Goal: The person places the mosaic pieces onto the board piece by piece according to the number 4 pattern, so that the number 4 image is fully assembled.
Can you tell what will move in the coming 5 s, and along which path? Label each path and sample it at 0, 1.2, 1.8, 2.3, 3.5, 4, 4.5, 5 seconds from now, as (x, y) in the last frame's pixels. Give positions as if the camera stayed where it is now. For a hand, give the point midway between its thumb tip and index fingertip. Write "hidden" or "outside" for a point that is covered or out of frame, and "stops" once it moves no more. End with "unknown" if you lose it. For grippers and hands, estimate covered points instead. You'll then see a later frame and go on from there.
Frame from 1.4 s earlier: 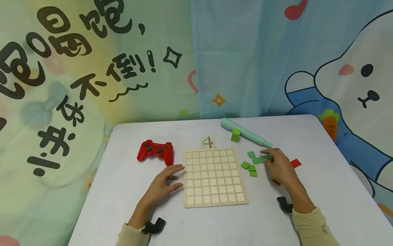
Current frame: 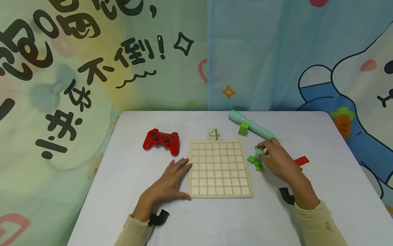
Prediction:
teal green square tile: (265, 150) (223, 146) stops
teal green square tile: (263, 156) (263, 156) (263, 156) (262, 156) (219, 153) stops
right hand: (260, 151) (231, 143) (266, 151) (265, 156) (222, 152) (219, 152) (255, 150) (255, 159)

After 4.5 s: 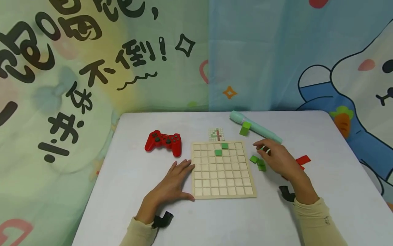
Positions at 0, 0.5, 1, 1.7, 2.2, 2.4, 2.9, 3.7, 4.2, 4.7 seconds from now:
lime green square tile: (254, 159) (254, 159) (254, 157) (219, 155) (212, 159) stops
right hand: (257, 149) (257, 158) (256, 157) (224, 156) (216, 160) (215, 159) (260, 150) (266, 159) stops

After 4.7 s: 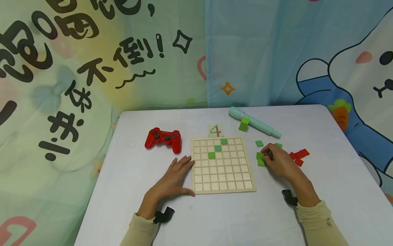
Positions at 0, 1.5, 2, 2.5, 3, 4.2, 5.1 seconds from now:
lime green square tile: (261, 163) (247, 158) (206, 161) stops
teal green square tile: (259, 143) (259, 143) (259, 143) (259, 143) hidden (259, 144) (209, 169)
right hand: (264, 155) (249, 157) (212, 159) (211, 161) (257, 142) (263, 143) (214, 169)

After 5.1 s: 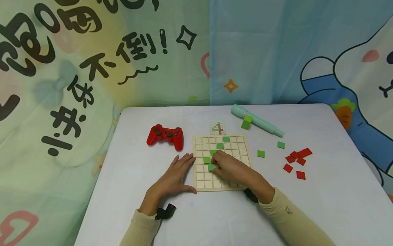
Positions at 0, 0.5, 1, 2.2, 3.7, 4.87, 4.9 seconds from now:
lime green square tile: (261, 154) (261, 154) hidden (252, 153) (215, 168) stops
right hand: (216, 167) (212, 167) (242, 153) (257, 153) (266, 142) (282, 145) (283, 145)

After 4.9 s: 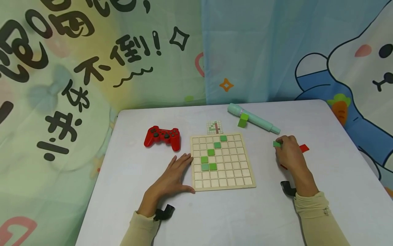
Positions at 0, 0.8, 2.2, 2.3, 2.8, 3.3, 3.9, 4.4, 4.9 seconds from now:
teal green square tile: (277, 144) (232, 159) (220, 167) stops
red square tile: (305, 148) (305, 148) (305, 148) (305, 148) (305, 148) (305, 148) (304, 151) (305, 146) (254, 138)
right hand: (279, 143) (235, 160) (280, 149) (283, 149) (287, 151) (310, 148) (307, 151) (308, 146) (259, 139)

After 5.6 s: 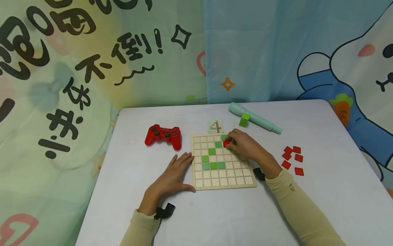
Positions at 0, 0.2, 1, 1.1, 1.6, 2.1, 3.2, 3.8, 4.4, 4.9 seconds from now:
red square tile: (299, 172) (299, 172) (299, 172) (299, 172) (299, 172) (299, 172) (300, 169) (249, 150) (226, 150) (226, 150)
right hand: (230, 144) (229, 144) (254, 141) (269, 143) (310, 162) (305, 170) (302, 168) (253, 152) (229, 151) (231, 150)

